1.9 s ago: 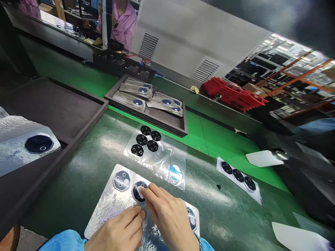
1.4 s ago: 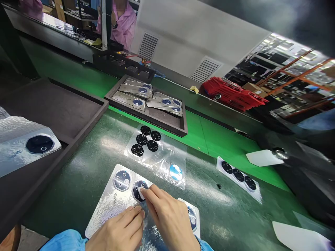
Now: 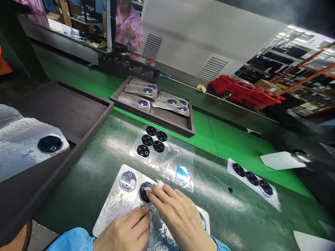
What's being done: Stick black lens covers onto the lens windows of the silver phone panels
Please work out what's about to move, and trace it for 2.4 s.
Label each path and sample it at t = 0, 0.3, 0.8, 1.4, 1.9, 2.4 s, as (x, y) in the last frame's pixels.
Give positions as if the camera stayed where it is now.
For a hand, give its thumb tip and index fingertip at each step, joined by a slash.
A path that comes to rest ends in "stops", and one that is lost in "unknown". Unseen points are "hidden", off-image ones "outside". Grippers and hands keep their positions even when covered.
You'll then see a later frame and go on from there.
small white wiping cloth: (152, 188) (151, 188) (142, 196) (148, 196) (147, 198) (137, 194)
black tweezers: hidden hidden (148, 193) (150, 195) (151, 197) (140, 195)
left hand: (150, 233)/(152, 227) (150, 232)/(152, 225) (135, 239)/(141, 220) (135, 234)/(141, 219) (136, 233)/(140, 218) (144, 246)/(143, 223)
right hand: (158, 195)/(149, 198) (157, 193)/(148, 196) (150, 191)/(143, 188) (155, 194)/(149, 194) (156, 195)/(149, 197) (149, 200)/(141, 189)

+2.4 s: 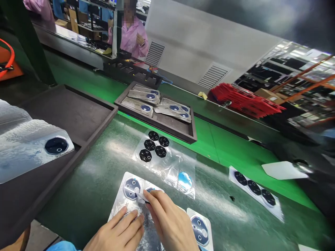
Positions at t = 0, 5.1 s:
small white wiping cloth: (140, 198) (221, 197)
black tweezers: (143, 199) (228, 203)
right hand: (152, 205)/(144, 194) (227, 201)/(225, 198)

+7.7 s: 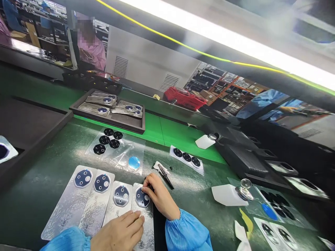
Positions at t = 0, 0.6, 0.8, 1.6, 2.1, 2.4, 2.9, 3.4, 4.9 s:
blue protective lens film: (142, 197) (145, 229) (135, 245) hidden hidden hidden hidden hidden (102, 228)
blue protective lens film: (121, 195) (121, 195) (121, 195) (121, 195) (121, 195) (121, 195) (121, 195) (121, 195) (103, 225)
left hand: outside/(145, 227) outside/(147, 221) outside/(143, 234) (122, 235)/(133, 232) (122, 237)/(132, 236) (123, 234)/(130, 236) unknown
right hand: (145, 186)/(145, 190) (152, 235)/(153, 244) (140, 228)/(141, 231) (124, 187)/(119, 191) (131, 193)/(124, 192) (128, 195)/(118, 193) (122, 200)/(114, 197) (129, 191)/(123, 192) (111, 206)/(110, 209)

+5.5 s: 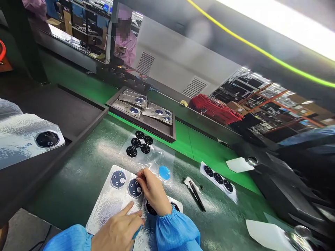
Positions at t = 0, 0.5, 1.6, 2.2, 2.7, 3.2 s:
blue protective lens film: hidden hidden (128, 224) hidden hidden (130, 239)
blue protective lens film: hidden hidden (128, 224) hidden hidden (130, 238)
blue protective lens film: (135, 188) (135, 188) (131, 220) hidden hidden (130, 238)
blue protective lens film: (118, 179) (118, 179) (118, 179) (118, 179) (117, 181) (133, 234)
left hand: (129, 231)/(146, 227) (130, 231)/(148, 227) (134, 212)/(147, 218) (112, 221)/(131, 215) (113, 225)/(130, 219) (131, 209)/(147, 234)
right hand: (140, 178)/(138, 179) (145, 185)/(142, 185) (140, 219)/(139, 222) (122, 171)/(119, 170) (122, 187)/(117, 192) (147, 220)/(141, 221)

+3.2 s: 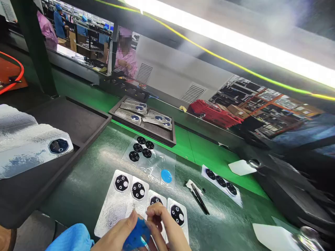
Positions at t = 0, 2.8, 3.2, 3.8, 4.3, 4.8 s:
small black putty blob: (204, 190) hidden (198, 223) (192, 216) stops

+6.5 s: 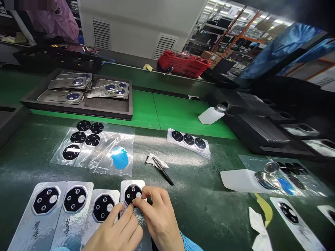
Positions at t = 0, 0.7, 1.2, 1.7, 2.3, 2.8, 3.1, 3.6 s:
small black putty blob: (133, 203) (134, 203) (134, 203) (143, 193) (141, 190) (135, 192) hidden hidden
left hand: (136, 229)/(136, 225) (135, 230)/(136, 225) (134, 227)/(137, 223) (133, 226)/(137, 224) (125, 215)/(131, 216) (125, 217)/(130, 216) (124, 218)/(131, 214) (126, 218)/(131, 217)
right hand: (146, 199)/(135, 202) (146, 197)/(136, 201) (145, 196)/(136, 201) (148, 189)/(142, 194) (149, 188)/(144, 194) (143, 188)/(137, 194) (135, 189)/(130, 196) (137, 190)/(131, 197)

